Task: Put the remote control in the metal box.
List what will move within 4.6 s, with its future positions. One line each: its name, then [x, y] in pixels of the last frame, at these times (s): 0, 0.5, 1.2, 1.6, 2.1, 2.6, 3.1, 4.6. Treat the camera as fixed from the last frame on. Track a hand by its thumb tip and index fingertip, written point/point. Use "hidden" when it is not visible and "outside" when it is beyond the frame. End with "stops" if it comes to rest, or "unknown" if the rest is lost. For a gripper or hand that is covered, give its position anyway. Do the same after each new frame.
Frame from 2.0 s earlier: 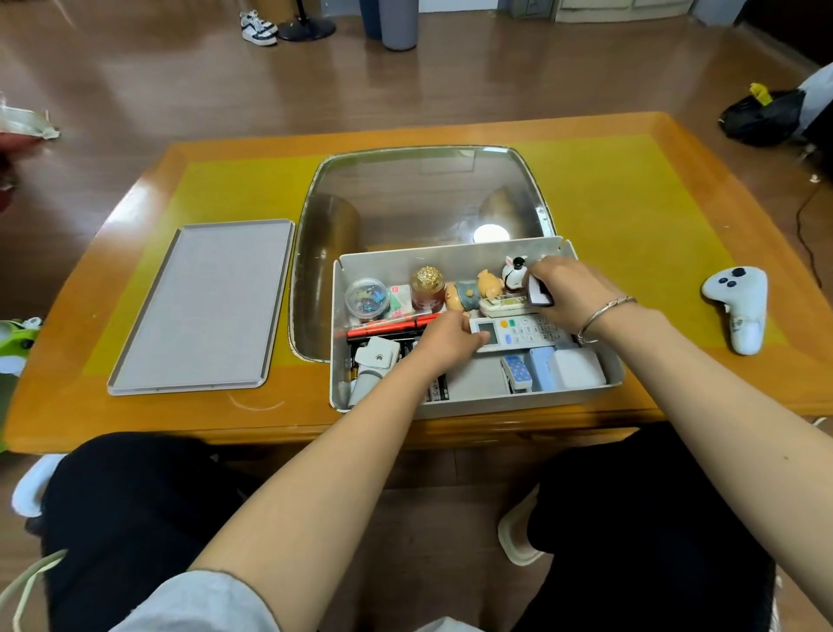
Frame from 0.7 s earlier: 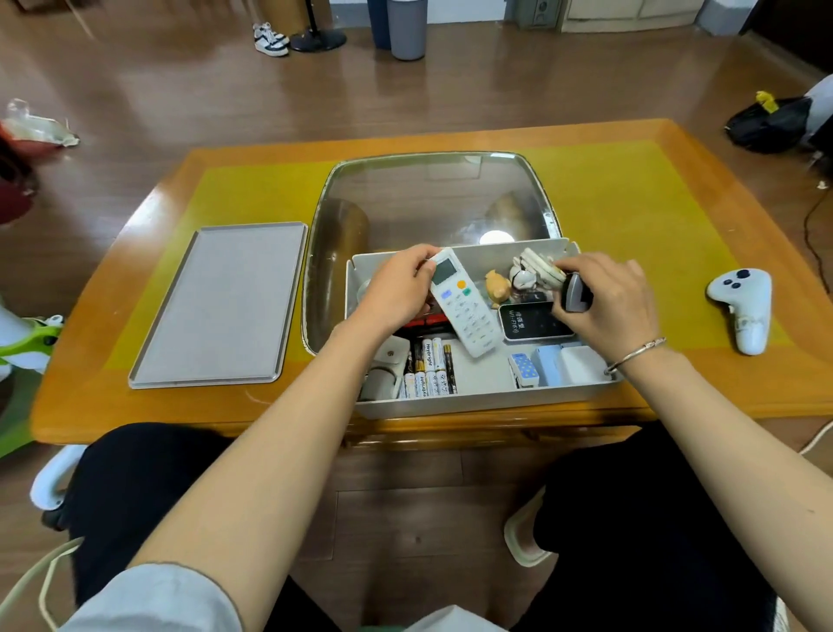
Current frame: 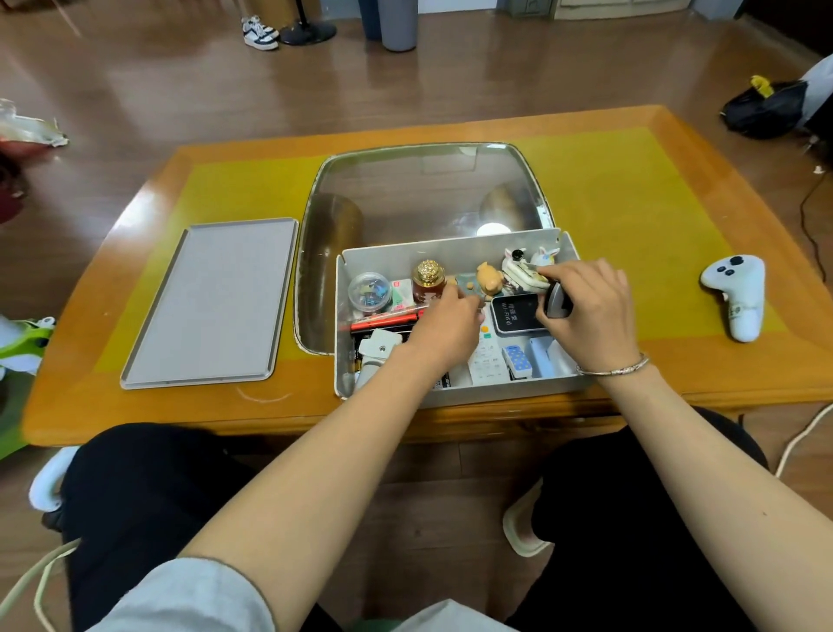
white remote control: [485, 354] [478, 332] [477, 348] stops
cream remote with narrow display: [525, 274] [523, 276] [505, 302] [462, 289] [413, 278] [398, 275] stops
small black and white box: [557, 300] [555, 300] [542, 315] [532, 294] [508, 338] [521, 323] [539, 338] [517, 344]
left hand: [482, 313]/[478, 298] [543, 377]/[501, 351] [482, 300]/[468, 288] [449, 300]/[453, 298] [405, 299]/[404, 285] [388, 300]/[383, 282] stops
right hand: [549, 294]/[544, 269] [547, 298]/[543, 272] [536, 298]/[521, 290] [516, 301]/[520, 286] [505, 371]/[520, 346] [516, 312]/[540, 305] [532, 325]/[536, 314] [504, 379]/[518, 346]

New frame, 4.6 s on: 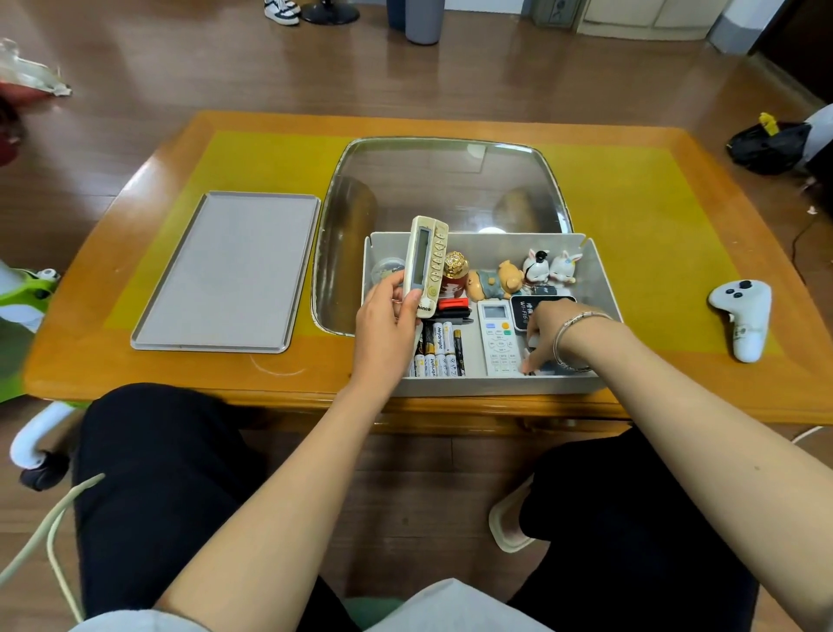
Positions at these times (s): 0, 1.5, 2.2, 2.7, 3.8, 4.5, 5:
cream remote with narrow display: [426, 266] [422, 264] [460, 254] [435, 267] stops
small black and white box: [535, 343] [511, 289] [507, 323] [542, 288] [530, 336] [540, 331] [532, 337]
left hand: [416, 290]/[408, 269] [414, 290]/[408, 271] [452, 284]/[452, 276] [428, 292]/[426, 285] stops
right hand: [519, 374]/[535, 345] [532, 273]/[529, 262] [508, 335]/[485, 273] [544, 277]/[541, 250] [527, 336]/[522, 325] [534, 335]/[542, 319] [523, 364]/[546, 339]

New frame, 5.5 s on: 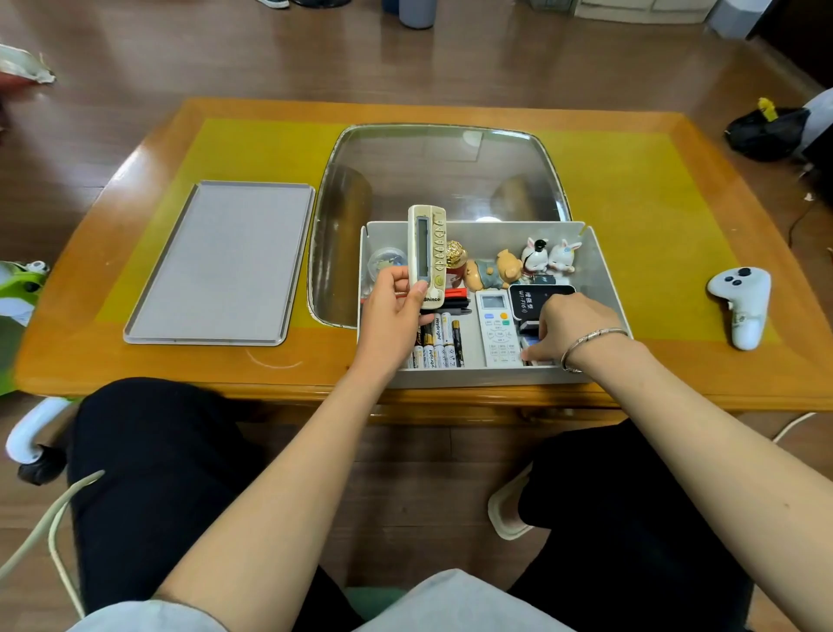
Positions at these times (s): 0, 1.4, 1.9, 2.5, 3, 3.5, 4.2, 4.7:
cream remote with narrow display: [427, 255] [491, 298] [413, 277] [445, 306] [481, 327] [482, 330] [482, 332] [481, 346]
small black and white box: [528, 327] hidden [575, 321] stops
left hand: [419, 280]/[417, 271] [494, 318]/[477, 322] [413, 282]/[405, 279] [440, 309]/[437, 304] [466, 328]/[456, 337] [475, 331]/[454, 333] [463, 334]/[449, 312] [426, 307]/[420, 284]
right hand: [519, 351]/[545, 334] [486, 267]/[487, 256] [479, 328]/[471, 332] [486, 324]/[465, 319] [495, 359]/[485, 320] [494, 360]/[480, 310] [493, 362]/[483, 306] [486, 351]/[482, 300]

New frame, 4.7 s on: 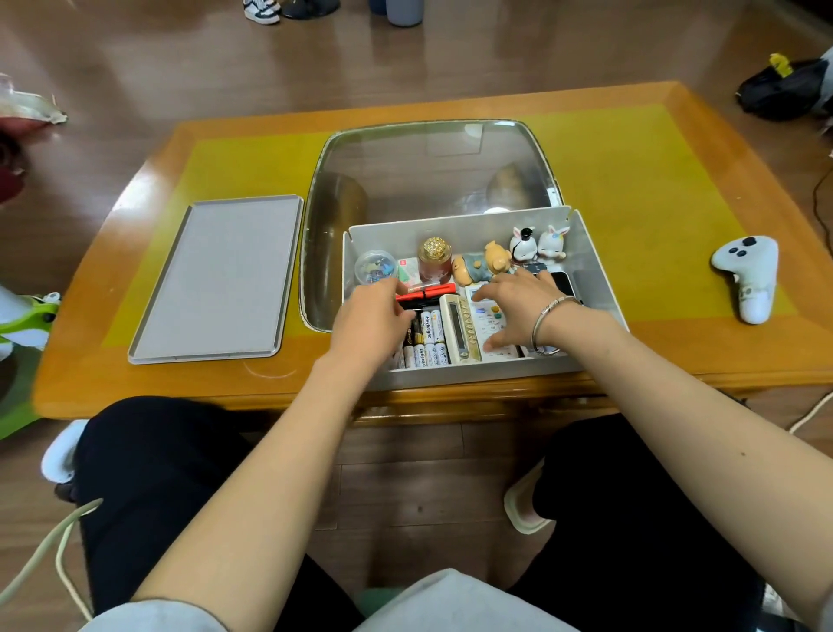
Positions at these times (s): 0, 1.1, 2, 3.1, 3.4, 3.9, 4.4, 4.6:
gray plastic holder: hidden [382, 343] [452, 289] [527, 290] [542, 262] [538, 280] [533, 289] [527, 289]
left hand: [412, 307]/[405, 284] [347, 300]/[345, 282] [425, 267]/[434, 284] [498, 304]/[503, 270] [496, 307]/[503, 262] [511, 320]/[513, 278] [488, 303]/[493, 267] [387, 257]/[384, 231]
right hand: [476, 346]/[470, 295] [400, 343]/[379, 318] [469, 308]/[462, 268] [527, 318]/[525, 266] [554, 286]/[550, 237] [570, 282]/[537, 257] [537, 303]/[537, 266] [528, 297]/[532, 256]

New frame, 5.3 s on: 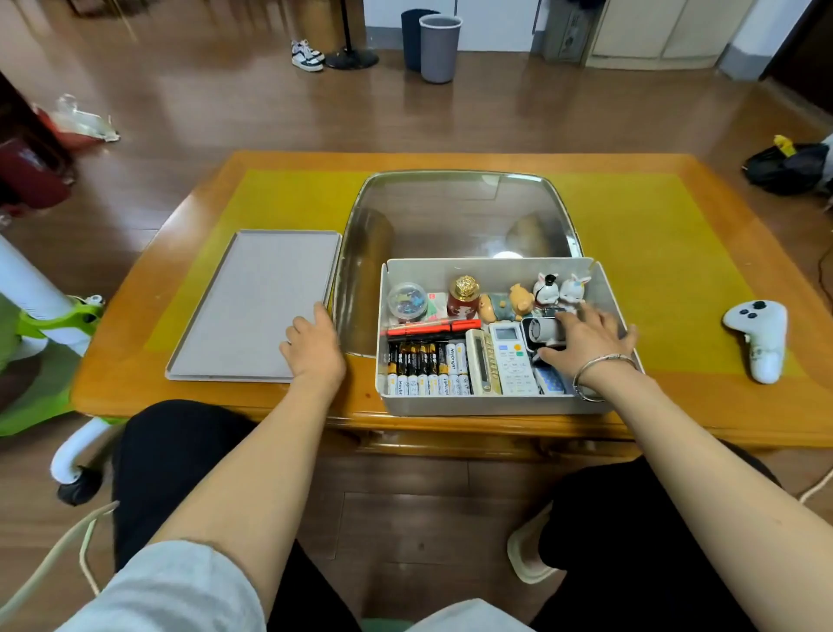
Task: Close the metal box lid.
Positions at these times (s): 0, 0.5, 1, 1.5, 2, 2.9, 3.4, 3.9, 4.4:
gray plastic holder: [545, 331] [570, 329] [570, 329] [570, 329] hidden hidden hidden hidden hidden
gray metal lid: [259, 305] [288, 238] [480, 155] [524, 206] [504, 296] [498, 322] [498, 326] [490, 311] [476, 277]
gray metal box: [504, 337] [504, 337] [504, 337] [504, 337] [504, 337] [504, 337] [504, 337] [491, 387] [475, 342]
left hand: [325, 343]/[317, 309] [290, 259]/[294, 241] [383, 126]/[379, 117] [393, 122]/[379, 74] [386, 275]/[375, 275] [389, 303]/[374, 298] [390, 309]/[375, 301] [400, 299]/[381, 274] [390, 259]/[379, 243]
right hand: [537, 349]/[556, 310] [540, 306]/[562, 263] [559, 238]/[587, 200] [661, 195]/[647, 224] [623, 291]/[632, 298] [613, 319]/[628, 316] [610, 322]/[623, 316] [608, 317]/[616, 303] [587, 279]/[587, 269]

